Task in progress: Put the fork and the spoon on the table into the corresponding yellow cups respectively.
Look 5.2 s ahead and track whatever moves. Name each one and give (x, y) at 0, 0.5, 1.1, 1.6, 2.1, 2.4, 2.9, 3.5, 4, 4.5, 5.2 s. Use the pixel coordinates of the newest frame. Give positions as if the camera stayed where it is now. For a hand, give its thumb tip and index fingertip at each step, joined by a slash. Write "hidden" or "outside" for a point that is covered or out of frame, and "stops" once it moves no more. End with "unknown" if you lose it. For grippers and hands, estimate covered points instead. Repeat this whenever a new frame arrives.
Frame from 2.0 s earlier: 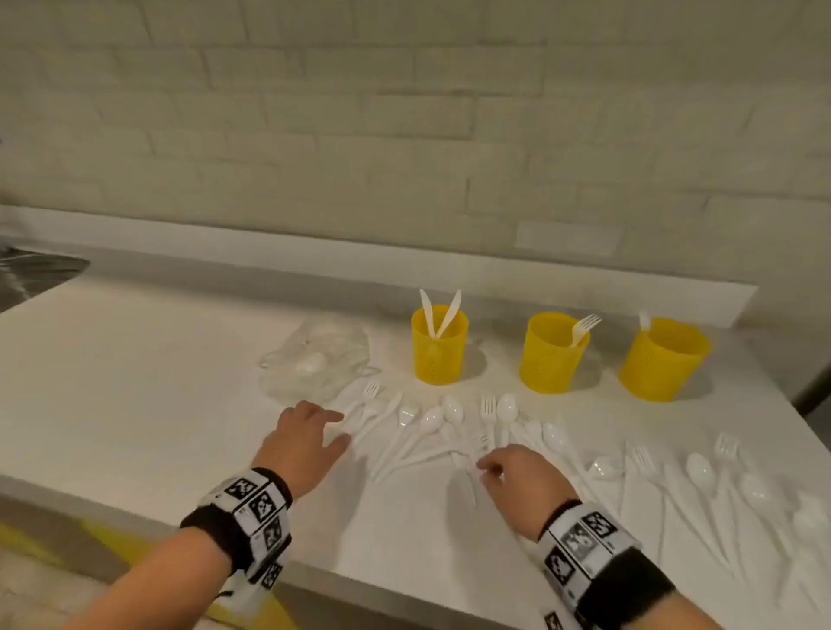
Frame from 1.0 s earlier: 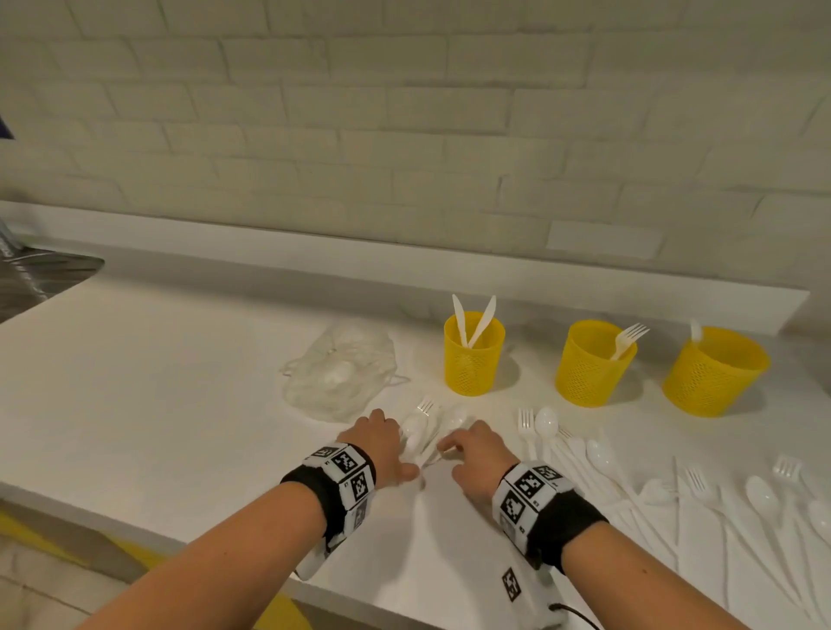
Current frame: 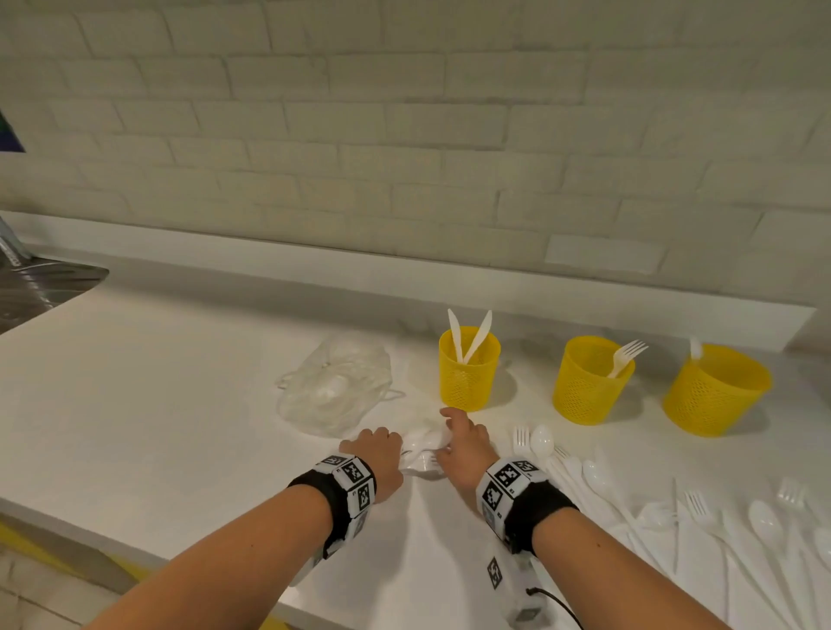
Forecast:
bunch of white plastic cutlery: (422, 452) (441, 403) (434, 350) (442, 344) (440, 330) (445, 326) (423, 317) (437, 311) (426, 303) (471, 299) (537, 300)
bunch of white plastic forks: hidden hidden hidden (489, 332) (503, 318) (500, 315) (529, 271) (476, 295) (531, 249) (513, 297) (631, 299)
left hand: (392, 463)/(393, 445) (442, 430)/(432, 416) (469, 376)/(460, 364) (471, 370)/(472, 349) (449, 331)/(454, 363) (455, 327)/(476, 355) (428, 313)/(456, 328) (445, 321)/(461, 338) (430, 316)/(451, 321) (484, 311)/(493, 320) (543, 314)/(547, 324)
right hand: (442, 450)/(439, 411) (454, 383)/(450, 371) (454, 350)/(455, 357) (453, 342)/(459, 342) (470, 320)/(484, 314) (467, 319)/(467, 331) (524, 270)/(522, 278) (442, 307)/(449, 319) (521, 246)/(527, 244) (482, 304)/(487, 305) (610, 299)/(612, 295)

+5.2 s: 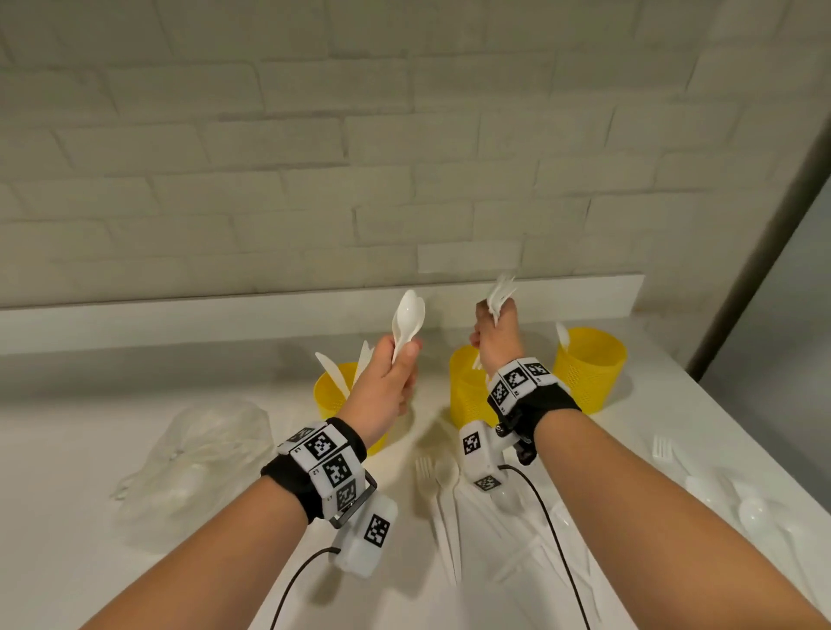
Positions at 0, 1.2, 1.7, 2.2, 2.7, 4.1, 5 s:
bunch of white plastic cutlery: (406, 325) (622, 316) (591, 346) (591, 346) (591, 346) (591, 346) hidden
bunch of white plastic forks: (499, 301) (491, 358) (491, 358) (491, 358) (491, 358) (491, 358) hidden
bunch of white plastic cutlery: (487, 520) (487, 520) (487, 520) (511, 503) (475, 484) (433, 479) (405, 368)
left hand: (413, 341)/(421, 350) (599, 368)/(574, 351) (591, 391)/(571, 377) (584, 532)/(544, 506) (541, 456)/(503, 454) (448, 542)/(430, 486) (462, 427)/(455, 405)
right hand: (479, 306)/(481, 301) (600, 302)/(613, 305) (609, 356)/(618, 360) (594, 544)/(586, 533) (576, 563)/(560, 508) (477, 515)/(465, 466) (446, 391)/(440, 381)

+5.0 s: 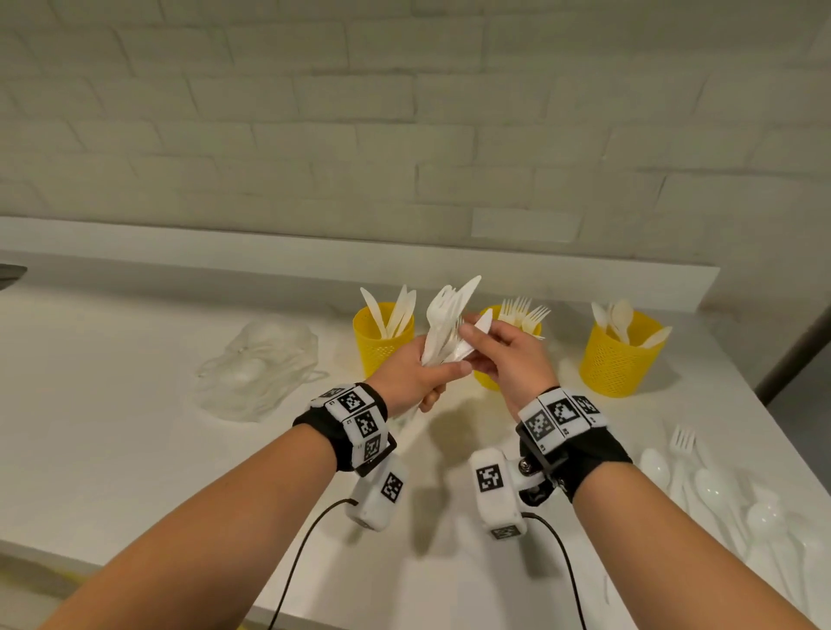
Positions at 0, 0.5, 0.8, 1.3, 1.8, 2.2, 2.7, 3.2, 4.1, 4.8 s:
bunch of white plastic cutlery: (444, 325) (413, 306) (397, 296) (350, 275) (342, 276) (348, 274) (351, 278) (347, 270) (415, 275) (454, 275)
white plastic knives: (475, 333) (491, 296) (457, 257) (408, 271) (419, 228) (387, 310) hidden hidden hidden hidden
bunch of white plastic forks: hidden hidden hidden hidden hidden hidden hidden hidden (467, 282) (547, 270)
left hand: (469, 364)/(467, 345) (436, 325)/(430, 334) (419, 316)/(404, 329) (352, 270)/(366, 296) (349, 275)/(358, 291) (358, 276)/(364, 292) (365, 282)/(369, 290) (355, 269)/(367, 295) (429, 272)/(446, 278) (465, 286)/(477, 291)
right hand: (460, 329)/(458, 322) (492, 244)/(478, 250) (431, 251)/(432, 261) (417, 258)/(425, 251) (422, 214)/(410, 241) (387, 251)/(408, 250) (403, 221)/(404, 227) (387, 258)/(393, 261) (434, 288)/(446, 279) (534, 266)/(541, 257)

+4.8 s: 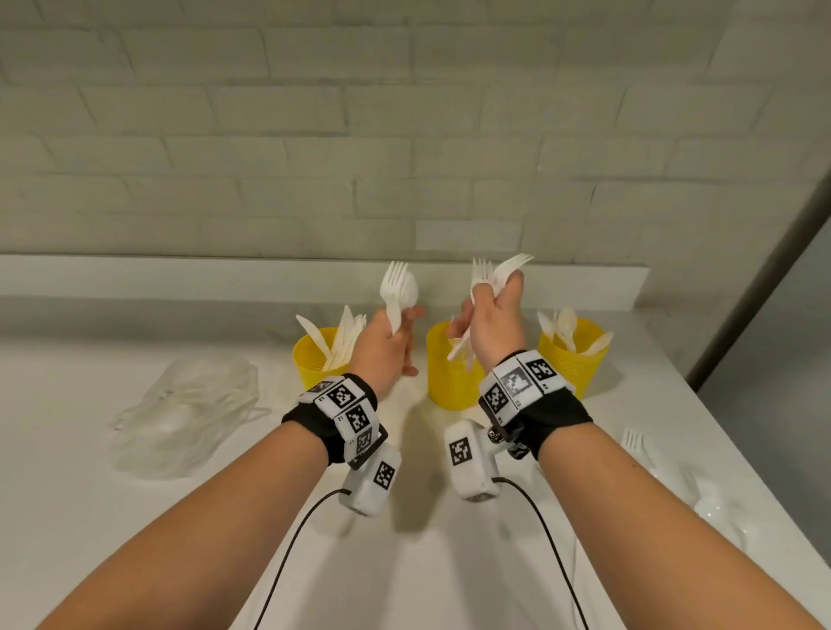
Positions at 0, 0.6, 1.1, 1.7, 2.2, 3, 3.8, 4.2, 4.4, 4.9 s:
bunch of white plastic cutlery: (397, 296) (412, 314) (413, 327) (423, 308) (543, 288) (579, 337) stops
bunch of white plastic forks: (491, 286) (515, 255) (478, 292) (480, 338) stops
bunch of white plastic cutlery: (688, 494) (688, 494) (688, 494) (688, 494) (688, 494) (688, 494) (706, 568) (687, 545) (684, 541) (670, 524)
left hand: (408, 307)/(422, 311) (422, 321)/(425, 324) (437, 338)/(416, 336) (444, 323)/(430, 322) (556, 330)/(549, 316) (577, 361)/(558, 335) (591, 491)/(559, 477) (633, 495)/(570, 494) (635, 490)/(568, 495) (584, 521)/(566, 456)
right hand: (477, 284)/(483, 273) (500, 237)/(508, 240) (455, 299)/(466, 283) (470, 274)/(483, 264) (526, 279)/(544, 295) (621, 348)/(629, 355) (674, 538)/(700, 546) (633, 544)/(617, 543) (654, 545)/(613, 525) (665, 481)/(657, 426)

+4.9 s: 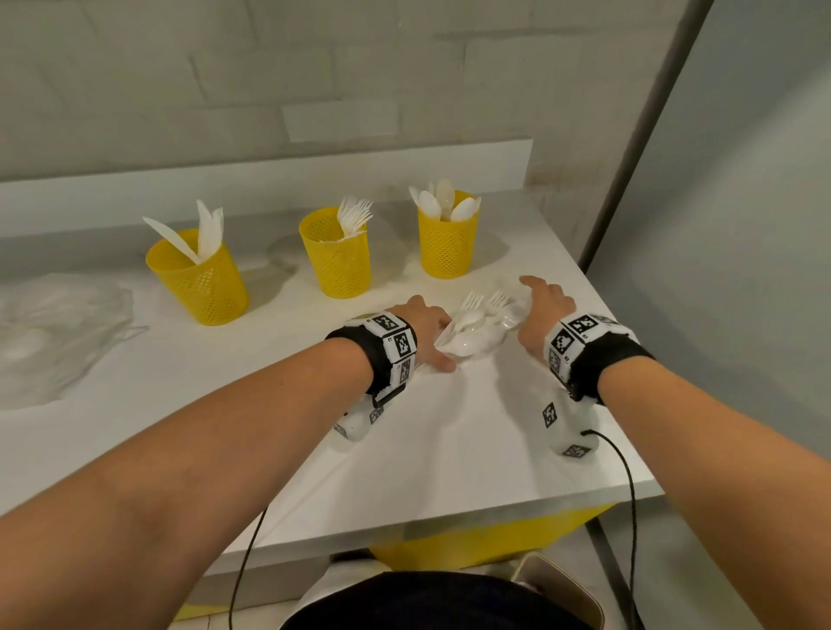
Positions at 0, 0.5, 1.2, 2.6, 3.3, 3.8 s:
bunch of white plastic cutlery: (476, 329) (462, 324) (465, 311) (223, 173) (140, 180) (96, 190)
white plastic knife: hidden hidden hidden hidden (216, 148) (145, 131)
left hand: (456, 368)/(446, 321) (456, 360)/(442, 320) (459, 342)/(447, 312) (278, 174)/(301, 223) (207, 195)/(235, 205) (190, 220)/(209, 224)
right hand: (527, 324)/(525, 281) (484, 333)/(488, 296) (487, 312)/(471, 290) (324, 242)/(305, 205) (226, 99)/(212, 102) (113, 157)/(101, 158)

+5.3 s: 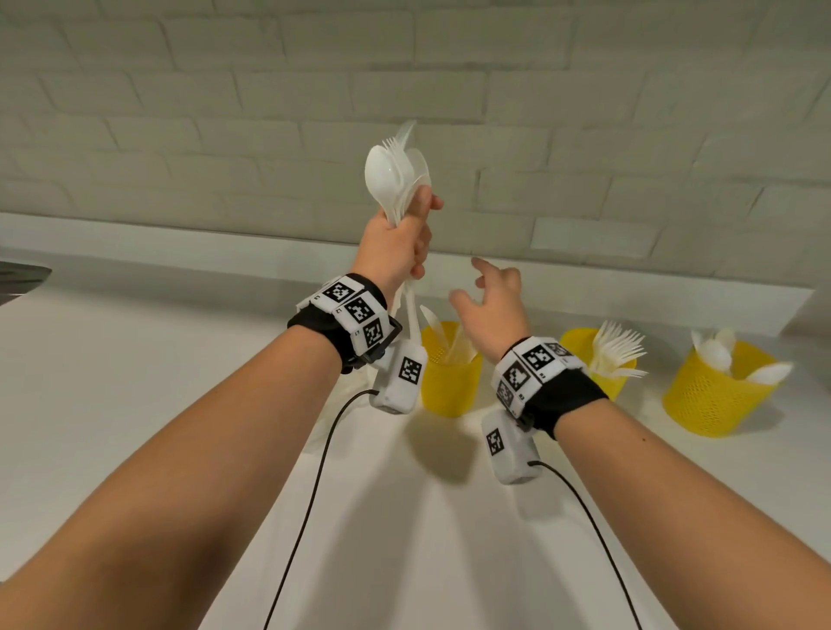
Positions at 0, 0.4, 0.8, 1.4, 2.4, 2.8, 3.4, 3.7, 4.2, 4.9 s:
bunch of white plastic cutlery: (397, 184) (407, 179) (420, 239) (442, 271) (464, 282) (484, 293) (580, 296) (600, 293) (771, 298) (758, 355)
white plastic knife: (435, 325) (435, 325) (490, 272) (482, 322) hidden hidden hidden hidden hidden hidden
bunch of white plastic forks: hidden hidden hidden hidden (491, 252) (575, 241) (625, 321) (619, 347) stops
left hand: (427, 188)/(439, 211) (439, 185)/(451, 207) (449, 264)/(454, 263) (475, 296)/(475, 313) (479, 287)/(485, 319) (498, 300)/(502, 323) (596, 308)/(589, 306) (620, 330)/(609, 324) (767, 359)/(749, 334) (766, 391)/(732, 377)
right hand: (453, 288)/(465, 264) (444, 350)/(434, 351) (470, 283)/(464, 273) (471, 269)/(467, 261) (474, 240)/(458, 266) (628, 178)/(588, 198) (647, 276)/(628, 285) (702, 240)/(648, 253) (735, 293)/(727, 313) (749, 339)/(765, 329)

